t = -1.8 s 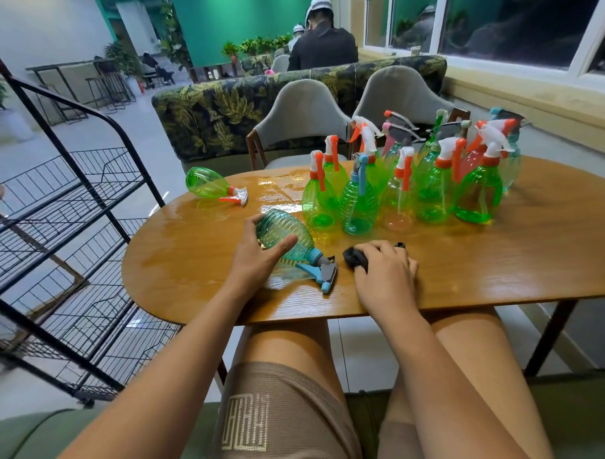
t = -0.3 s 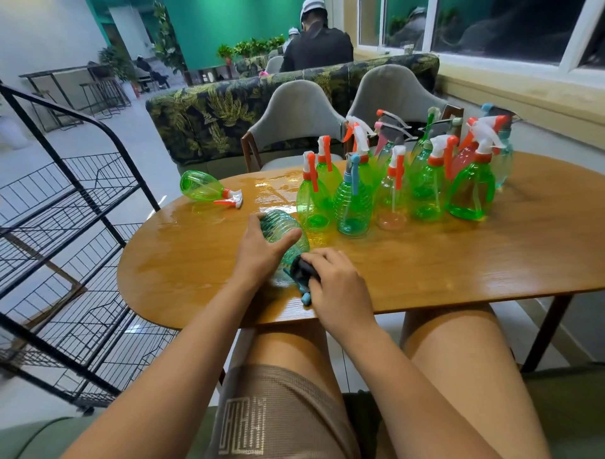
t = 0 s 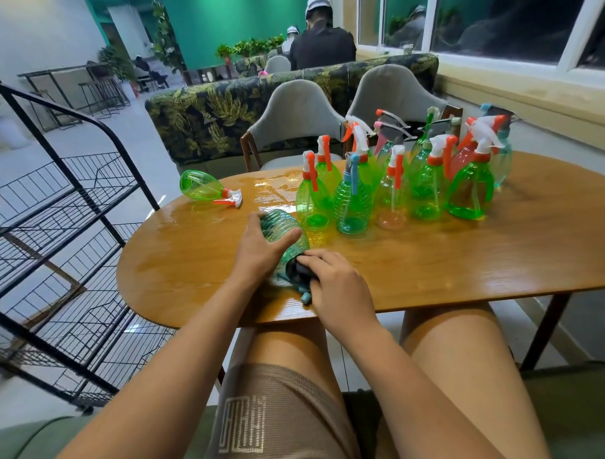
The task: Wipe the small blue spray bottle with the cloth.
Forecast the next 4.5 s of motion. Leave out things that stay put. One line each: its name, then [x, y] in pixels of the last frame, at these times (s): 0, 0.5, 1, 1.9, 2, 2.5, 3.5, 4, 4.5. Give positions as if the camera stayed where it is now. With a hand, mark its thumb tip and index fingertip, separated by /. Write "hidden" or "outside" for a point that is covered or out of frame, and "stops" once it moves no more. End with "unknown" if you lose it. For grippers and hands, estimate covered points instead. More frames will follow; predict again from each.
small blue ribbed spray bottle: [288, 242] [289, 244] [288, 244] [291, 247] [291, 247] [292, 247] [301, 238] [310, 241] [312, 242]
black cloth: [302, 271] [303, 282] [319, 278] [334, 270] [333, 270] [336, 269] [339, 264] [346, 247] [334, 231]
left hand: [303, 229]/[272, 217] [303, 229]/[272, 218] [304, 228]/[270, 219] [281, 252]/[300, 222] [272, 258]/[301, 224] [278, 262]/[303, 219] [315, 257]/[292, 226] [320, 254]/[302, 230] [325, 256]/[313, 235]
right hand: [317, 281]/[301, 258] [313, 291]/[305, 279] [324, 280]/[318, 273] [340, 270]/[333, 264] [341, 270]/[332, 264] [343, 270]/[332, 263] [340, 265]/[333, 254] [345, 255]/[343, 228] [338, 242]/[333, 222]

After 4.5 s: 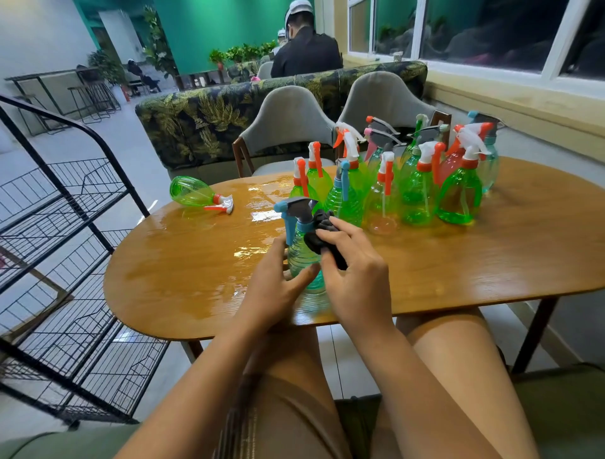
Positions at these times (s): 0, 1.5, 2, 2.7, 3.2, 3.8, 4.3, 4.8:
black cloth: [324, 238] [334, 268] [329, 251] [336, 272] [332, 255] [337, 260] [335, 266] [325, 242]
left hand: [316, 263]/[304, 241] [307, 253]/[291, 228] [312, 256]/[290, 229] [305, 254]/[287, 230] [310, 256]/[289, 232] [308, 256]/[294, 229] [313, 257]/[293, 226] [311, 262]/[298, 227]
right hand: [328, 249]/[324, 229] [339, 272]/[330, 265] [335, 256]/[328, 236] [341, 276]/[329, 266] [338, 259]/[330, 237] [344, 269]/[333, 255] [337, 271]/[330, 257] [334, 252]/[330, 229]

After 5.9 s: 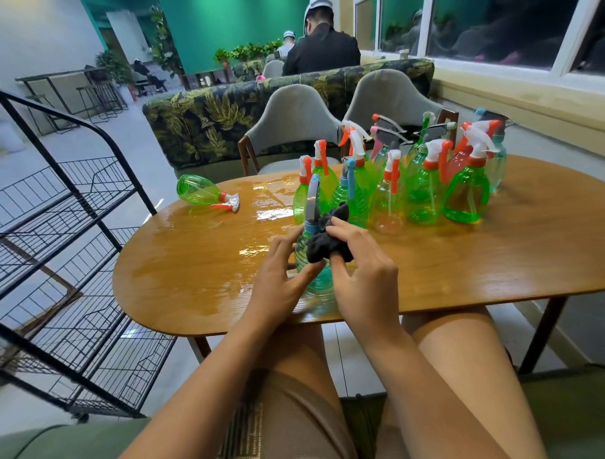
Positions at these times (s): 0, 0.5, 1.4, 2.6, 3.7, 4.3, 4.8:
black cloth: [327, 241] [334, 272] [323, 248] [326, 250] [334, 276] [330, 249] [340, 275]
left hand: [322, 261]/[306, 222] [317, 257]/[296, 227] [319, 258]/[300, 228] [316, 263]/[297, 228] [320, 259]/[288, 227] [315, 262]/[300, 229] [321, 260]/[301, 229]
right hand: [336, 252]/[334, 226] [342, 277]/[335, 267] [331, 254]/[329, 230] [334, 256]/[329, 233] [338, 278]/[337, 269] [334, 256]/[334, 232] [344, 276]/[338, 267]

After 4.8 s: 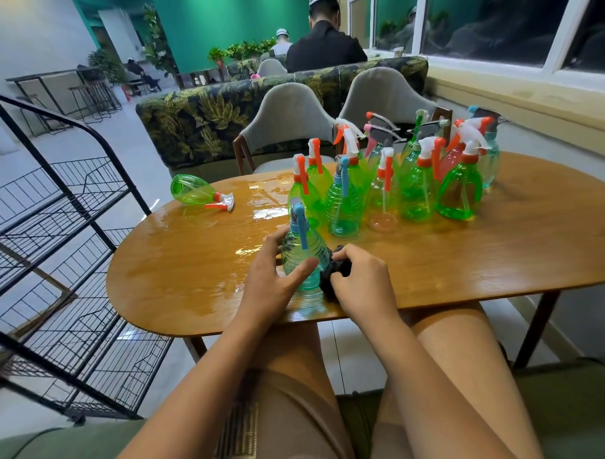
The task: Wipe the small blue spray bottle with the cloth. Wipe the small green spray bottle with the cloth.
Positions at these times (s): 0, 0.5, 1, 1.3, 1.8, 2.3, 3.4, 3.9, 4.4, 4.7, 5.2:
small blue ribbed spray bottle: [302, 245] [299, 247] [302, 247] [308, 245] [295, 238] [257, 206] [278, 188] stops
small green spray bottle: [199, 192] [199, 192] [199, 192] [199, 192] [199, 192] [199, 192] [199, 192] [194, 192] [205, 200] [222, 220] [245, 247]
black cloth: [335, 274] [328, 249] [329, 251] [336, 274] [333, 265] [332, 264] [326, 261] stops
left hand: [315, 258]/[295, 228] [311, 259]/[292, 224] [304, 261]/[298, 227] [306, 261]/[300, 232] [308, 254]/[284, 219] [270, 213]/[247, 191] [236, 208]/[233, 191] [225, 212]/[216, 204] [221, 218]/[226, 213] [246, 250]/[249, 241] [269, 285]/[282, 273]
right hand: [339, 274]/[332, 265] [334, 256]/[330, 233] [332, 257]/[330, 241] [341, 276]/[339, 267] [342, 272]/[339, 263] [343, 269]/[336, 260] [338, 268]/[329, 258] stops

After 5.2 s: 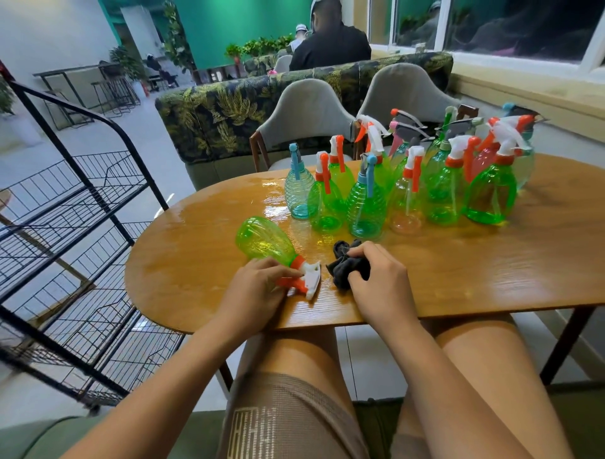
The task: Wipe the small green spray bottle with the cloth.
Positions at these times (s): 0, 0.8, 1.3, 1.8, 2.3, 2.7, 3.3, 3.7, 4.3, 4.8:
small green spray bottle: [274, 249] [281, 252] [285, 250] [285, 249] [290, 252] [282, 254] [278, 254] [291, 245] [285, 251] [285, 252]
black cloth: [347, 265] [342, 268] [321, 269] [303, 278] [324, 261] [336, 254] [362, 255] [362, 255] [349, 256] [356, 254]
left hand: [287, 285]/[301, 273] [296, 235]/[278, 217] [303, 241]/[288, 224] [305, 241]/[292, 224] [305, 242]/[293, 225] [293, 239]/[280, 223] [281, 238]/[263, 220] [286, 227]/[264, 217] [287, 234]/[259, 223] [287, 234]/[259, 220]
right hand: [358, 272]/[349, 260] [335, 272]/[341, 265] [323, 278]/[315, 260] [302, 296]/[294, 282] [327, 274]/[321, 265] [349, 273]/[335, 252] [302, 276]/[319, 250] [319, 271]/[314, 264] [335, 267]/[334, 239] [357, 268]/[354, 258]

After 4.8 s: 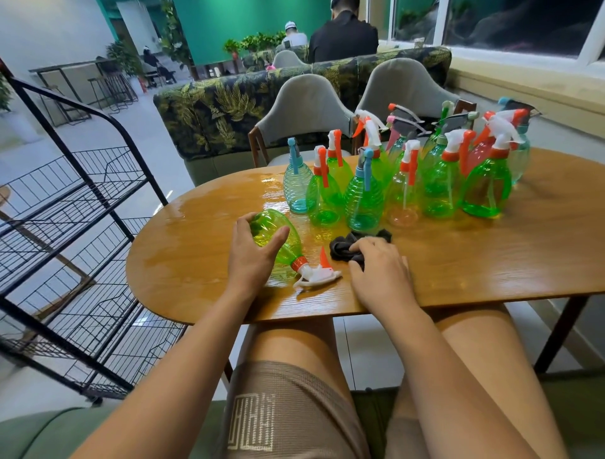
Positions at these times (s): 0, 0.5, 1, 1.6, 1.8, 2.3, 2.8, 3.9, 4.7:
small green spray bottle: [284, 244] [283, 243] [281, 243] [282, 241] [282, 241] [285, 244] [286, 248] [287, 233] [309, 230]
black cloth: [354, 247] [318, 264] [306, 272] [304, 258] [306, 258] [329, 252] [343, 258] [345, 258] [350, 247]
left hand: [286, 227]/[258, 214] [286, 226]/[259, 214] [283, 228]/[260, 213] [284, 228]/[261, 212] [284, 228]/[262, 212] [287, 228]/[263, 212] [294, 237]/[297, 215] [289, 255]/[294, 207] [321, 253]/[296, 218]
right hand: [355, 260]/[352, 250] [334, 264]/[321, 247] [319, 276]/[307, 268] [319, 265]/[309, 255] [318, 260]/[309, 249] [348, 255]/[332, 241] [354, 259]/[346, 246] [357, 268]/[354, 251] [353, 258]/[351, 236]

